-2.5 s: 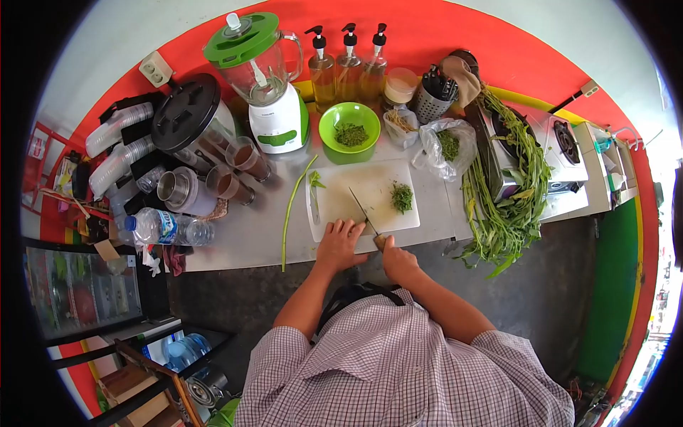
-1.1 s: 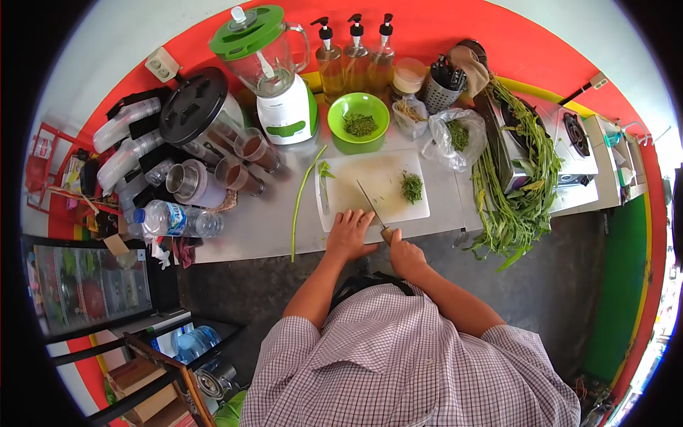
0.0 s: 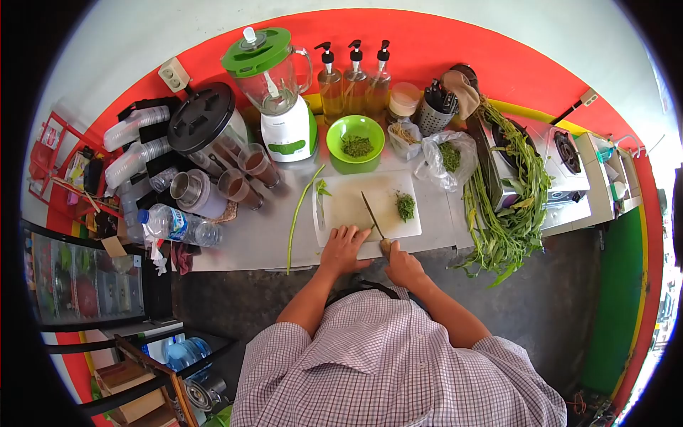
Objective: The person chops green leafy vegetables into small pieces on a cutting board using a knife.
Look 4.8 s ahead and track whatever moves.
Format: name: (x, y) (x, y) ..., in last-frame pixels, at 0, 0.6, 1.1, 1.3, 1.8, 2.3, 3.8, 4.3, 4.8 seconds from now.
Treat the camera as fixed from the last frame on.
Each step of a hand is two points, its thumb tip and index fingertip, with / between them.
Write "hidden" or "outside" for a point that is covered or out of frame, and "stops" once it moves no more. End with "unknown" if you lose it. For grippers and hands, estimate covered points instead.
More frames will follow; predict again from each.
kitchen knife with wooden handle: (377, 224) (377, 230) (375, 225) (376, 231) (375, 227) (375, 232) (390, 226) (370, 230) (398, 221)
left hand: (369, 260)/(367, 230) (369, 260)/(367, 229) (367, 261)/(367, 231) (368, 260)/(368, 230) (369, 262)/(367, 231) (367, 261)/(368, 230) (354, 236)/(350, 236) (347, 232)/(343, 239) (345, 229)/(342, 236)
right hand: (388, 268)/(398, 251) (393, 268)/(398, 253) (394, 265)/(399, 247) (391, 271)/(397, 256) (394, 266)/(398, 251) (394, 271)/(399, 254) (404, 263)/(408, 253) (382, 268)/(391, 250) (402, 259)/(413, 247)

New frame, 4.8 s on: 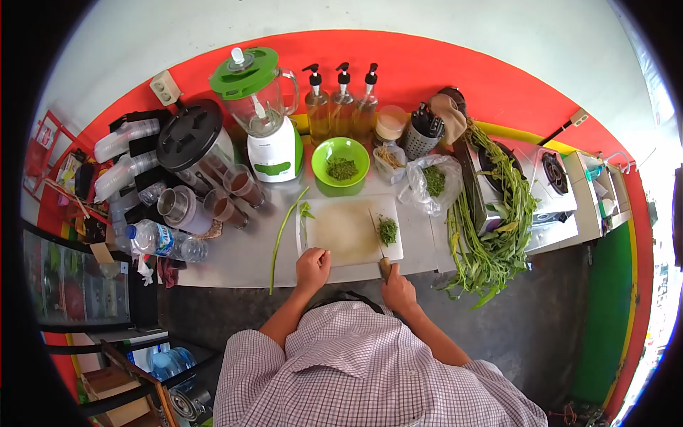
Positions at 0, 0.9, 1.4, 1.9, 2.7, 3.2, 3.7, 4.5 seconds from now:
kitchen knife with wooden handle: (380, 246) (387, 249) (391, 241) (380, 237) (354, 235) (350, 222) (337, 249) (342, 253)
small leafy green sprig: (305, 211) (305, 211) (306, 215) (312, 224) (330, 240) (330, 226) (313, 233) (320, 244)
left hand: (327, 252)/(323, 260) (302, 227)/(297, 226) (300, 237)/(300, 221) (304, 232)/(304, 225) (330, 238)/(334, 233) (335, 238)/(340, 236) (331, 239)/(335, 239) (339, 252)/(344, 249)
right hand: (383, 283)/(395, 271) (388, 285)/(398, 270) (390, 278)/(401, 263) (384, 274)/(394, 259) (362, 267)/(370, 265) (355, 254)/(365, 252) (352, 272)/(357, 260) (360, 273)/(361, 268)

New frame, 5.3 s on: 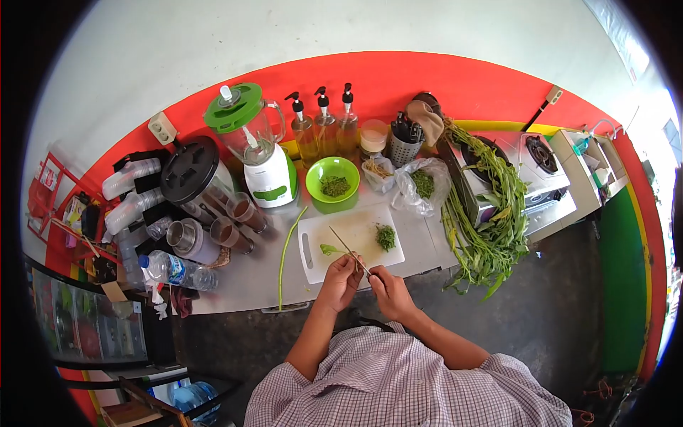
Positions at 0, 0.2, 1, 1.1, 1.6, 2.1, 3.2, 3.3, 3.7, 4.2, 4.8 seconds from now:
kitchen knife with wooden handle: (356, 258) (360, 257) (353, 260) (352, 260) (350, 261) (351, 261) (339, 256) (338, 256) (341, 259) (335, 248) (337, 234)
left hand: (351, 258)/(358, 259) (354, 257)/(359, 258) (347, 261)/(354, 260) (347, 263)/(353, 262) (348, 269)/(352, 266) (355, 271)/(357, 271) (339, 266)/(343, 263) (338, 264)/(342, 262) (343, 266)/(346, 264) (333, 252)/(338, 250) (330, 258)/(335, 248)
right hand: (372, 278)/(371, 276) (375, 277)/(372, 275) (368, 280)/(363, 281) (368, 280)/(363, 282) (367, 282)/(361, 283) (369, 280)/(361, 282) (358, 275)/(350, 276) (358, 276)/(351, 276) (360, 279)/(358, 274) (352, 261)/(353, 256) (339, 263)/(341, 257)

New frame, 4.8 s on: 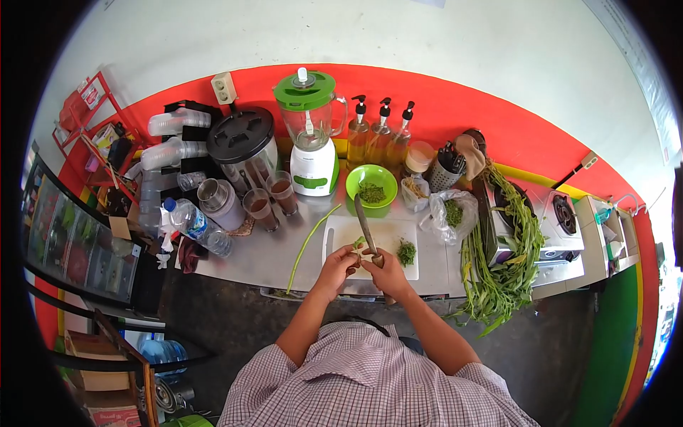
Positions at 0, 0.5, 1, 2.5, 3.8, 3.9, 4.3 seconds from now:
kitchen knife with wooden handle: (368, 235) (385, 233) (373, 235) (365, 268) stops
small leafy green sprig: (357, 243) (362, 245) (363, 258) stops
left hand: (355, 256)/(362, 248) (352, 254)/(358, 247) (351, 260)/(355, 260) (355, 254)/(358, 246) stops
right hand: (364, 262)/(365, 258) (374, 255)/(377, 256) (365, 257)/(365, 256) (360, 287)/(372, 287) (363, 292)/(375, 286) (365, 286)/(376, 280) (366, 291)/(377, 286)

